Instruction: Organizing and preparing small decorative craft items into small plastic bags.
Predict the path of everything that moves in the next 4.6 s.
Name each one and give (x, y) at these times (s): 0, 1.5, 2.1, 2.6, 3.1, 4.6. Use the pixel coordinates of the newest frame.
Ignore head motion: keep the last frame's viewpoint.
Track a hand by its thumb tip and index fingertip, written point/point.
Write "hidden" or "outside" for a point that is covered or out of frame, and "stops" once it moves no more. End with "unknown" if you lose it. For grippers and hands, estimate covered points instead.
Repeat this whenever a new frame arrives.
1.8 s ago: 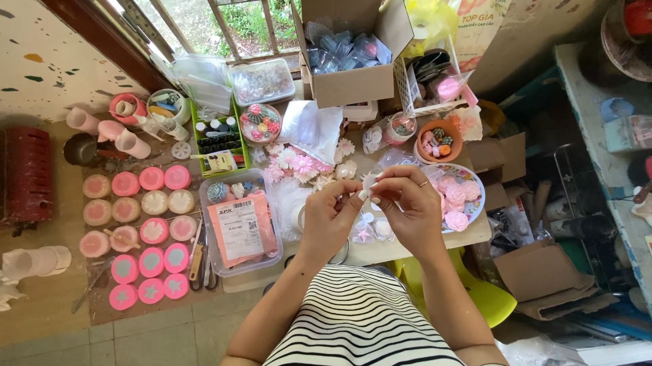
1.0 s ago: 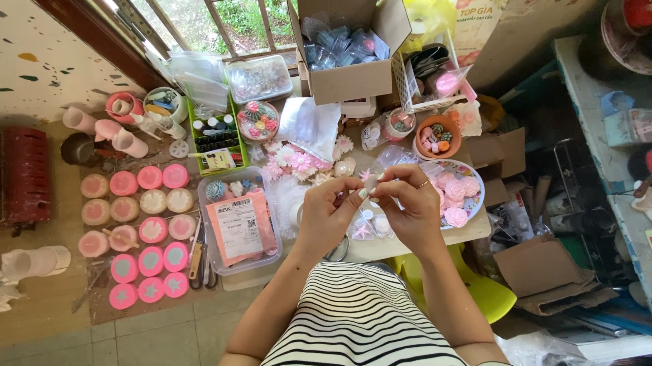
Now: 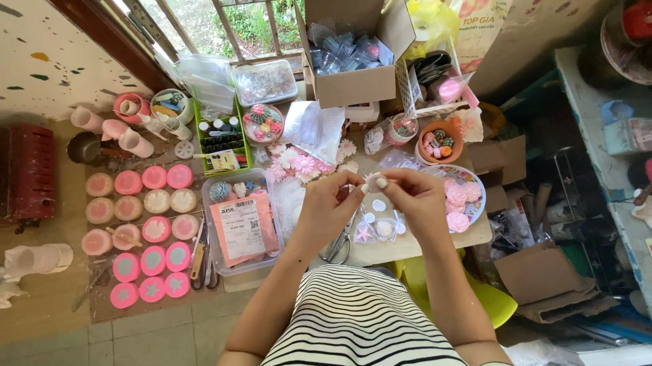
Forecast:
sheer drawstring pouch with pink starfish: (365, 195) (356, 187) (361, 198) (354, 196) (350, 201) (355, 207)
left hand: (362, 191)/(361, 186) (349, 171)/(347, 161) (353, 176)/(356, 173) (354, 178)/(358, 165) (356, 175)/(357, 171) (359, 183)/(363, 181)
right hand: (385, 185)/(383, 176) (347, 196)/(367, 171) (394, 156)/(386, 151) (370, 168)/(377, 168) (385, 181)/(386, 173) (375, 192)/(382, 182)

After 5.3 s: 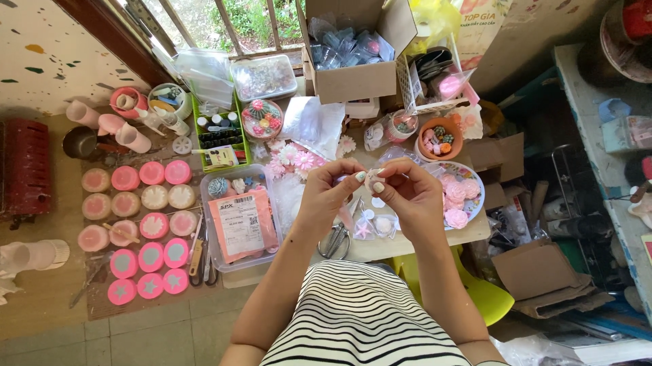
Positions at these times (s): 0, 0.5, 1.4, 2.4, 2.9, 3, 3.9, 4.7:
sheer drawstring pouch with pink starfish: (354, 203) (353, 203) (360, 202) (366, 208) (363, 198) (363, 197) (366, 193) (366, 189)
left hand: (361, 177)/(364, 176) (360, 180)/(365, 176) (369, 189)/(366, 185) (366, 193)/(368, 185) (357, 185)/(354, 177) (357, 183)/(357, 176) (364, 180)/(358, 163) (358, 173)/(354, 171)
right hand: (377, 186)/(383, 176) (375, 186)/(379, 176) (374, 185)/(379, 182) (399, 165)/(401, 164) (385, 175)/(389, 172) (383, 176)/(387, 173) (388, 176)/(389, 169) (376, 177)/(376, 173)

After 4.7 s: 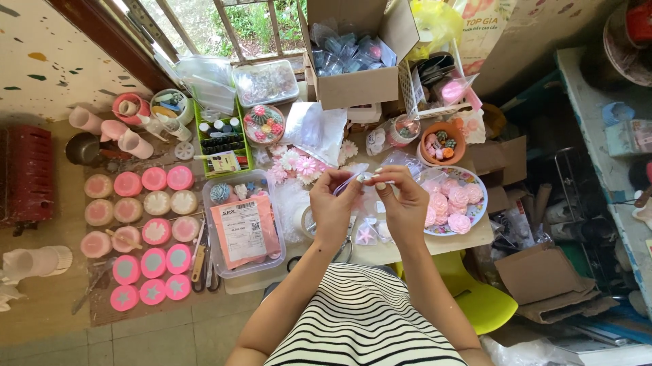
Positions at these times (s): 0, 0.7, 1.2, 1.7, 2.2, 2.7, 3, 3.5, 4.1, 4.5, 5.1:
left hand: (357, 180)/(353, 178) (351, 174)/(356, 167) (359, 183)/(356, 177) (359, 186)/(359, 181) (357, 188)/(358, 175) (361, 191)/(361, 189) (360, 186)/(357, 184) (358, 183)/(354, 177) (349, 180)/(350, 176) (337, 177)/(336, 174) (316, 169)/(315, 166)
right hand: (374, 184)/(374, 181) (376, 176)/(374, 171) (368, 183)/(365, 178) (369, 182)/(372, 178) (366, 188)/(363, 183) (370, 192)/(370, 186) (369, 190)/(378, 185) (364, 184)/(360, 182) (361, 186)/(365, 179) (374, 184)/(376, 181) (382, 186)/(378, 186)

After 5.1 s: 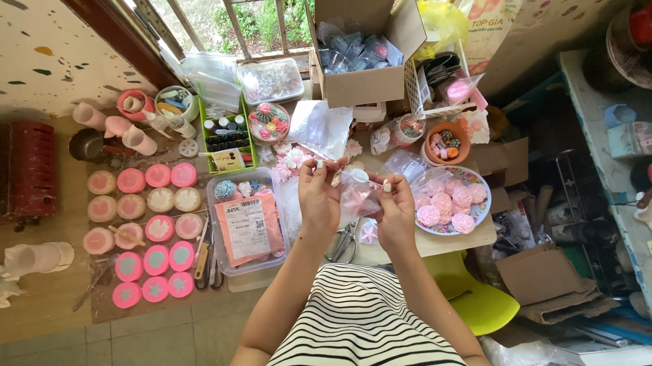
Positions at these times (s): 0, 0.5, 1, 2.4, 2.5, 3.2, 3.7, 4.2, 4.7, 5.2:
sheer drawstring pouch with pink starfish: (358, 196) (361, 195) (376, 192) (373, 217) stops
clear plastic wrapper: (405, 165) (405, 165) (405, 165) (401, 158) (399, 157) (405, 184) (378, 143) (337, 186) (325, 183) (366, 202)
stack of sheer white pouches: (407, 167) (407, 167) (407, 167) (404, 157) (402, 156) (412, 174) (424, 172) (366, 167) (394, 173) (414, 140)
left hand: (320, 164)/(320, 161) (327, 162)/(324, 162) (369, 203)/(370, 195) (296, 226)/(297, 222) (298, 226)/(298, 222) (371, 183)/(379, 167) (330, 146)/(324, 151) (346, 166)/(354, 147) (317, 156)/(312, 154) (370, 180)/(368, 178)
right hand: (387, 181)/(382, 181) (393, 183)/(389, 182) (396, 184)/(402, 178) (409, 163)/(413, 163) (410, 164)/(412, 164) (423, 198)/(413, 190) (420, 205)/(420, 193) (377, 211)/(373, 202) (389, 186)/(382, 192) (382, 188)/(385, 185)

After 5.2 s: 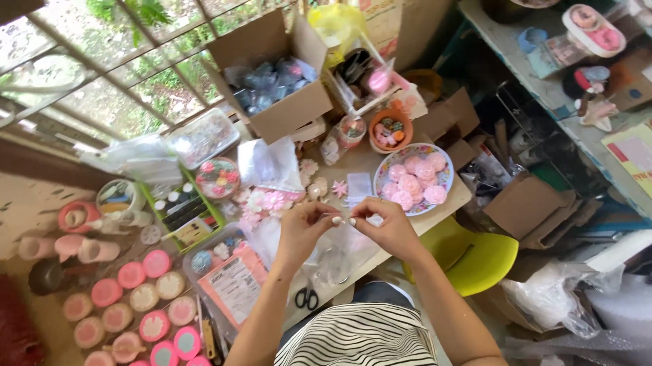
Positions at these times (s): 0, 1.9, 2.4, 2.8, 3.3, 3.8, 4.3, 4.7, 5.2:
clear plastic wrapper: (341, 244) (384, 170) hidden hidden hidden hidden hidden hidden hidden
sheer white drawstring pouch: hidden hidden hidden hidden hidden (353, 180) (325, 214) (312, 233) (274, 237)
right hand: (352, 224)/(353, 218) (416, 161)/(415, 154) (392, 159)/(391, 153) (387, 193)/(387, 192) (365, 195)/(364, 195) (356, 188)/(359, 189) (342, 215)/(339, 208) (326, 225)/(316, 220) (314, 197)/(310, 192)

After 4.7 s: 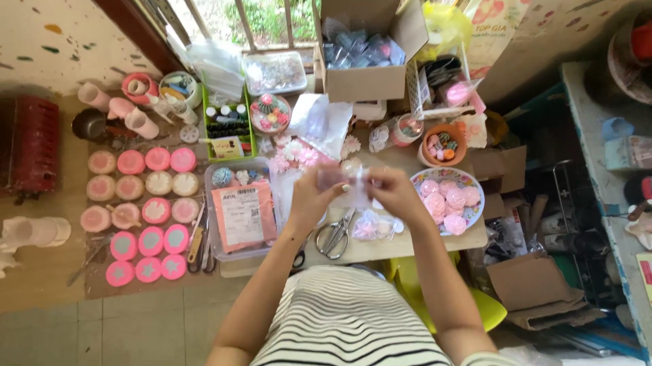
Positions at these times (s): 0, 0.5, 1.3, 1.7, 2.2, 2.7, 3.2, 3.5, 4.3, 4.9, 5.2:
sheer white drawstring pouch: (348, 186) (313, 175) (310, 181) (325, 180) (342, 177) (339, 183) (337, 191) (300, 163) (324, 212) (342, 180) (337, 189)
small pink starfish: (430, 120) (430, 120) (430, 120) (360, 139) (344, 172) (322, 195) (297, 221) hidden hidden (316, 177) (321, 191)
left hand: (346, 185)/(339, 173) (320, 175)/(311, 158) (320, 184)/(302, 165) (333, 185)/(316, 163) (340, 193)/(330, 155) (352, 191)/(334, 160) (346, 184)/(322, 150) (305, 151)/(300, 143) (311, 190)/(311, 184) (330, 163)/(339, 164) (346, 192)/(356, 197)
right hand: (364, 185)/(357, 176) (358, 161)/(356, 156) (371, 181)/(373, 178) (373, 172)/(374, 170) (369, 186)/(371, 180) (341, 189)/(335, 173) (361, 172)/(353, 157) (367, 182)/(366, 173) (340, 218)/(339, 213) (365, 177)/(365, 169) (356, 184)/(353, 172)

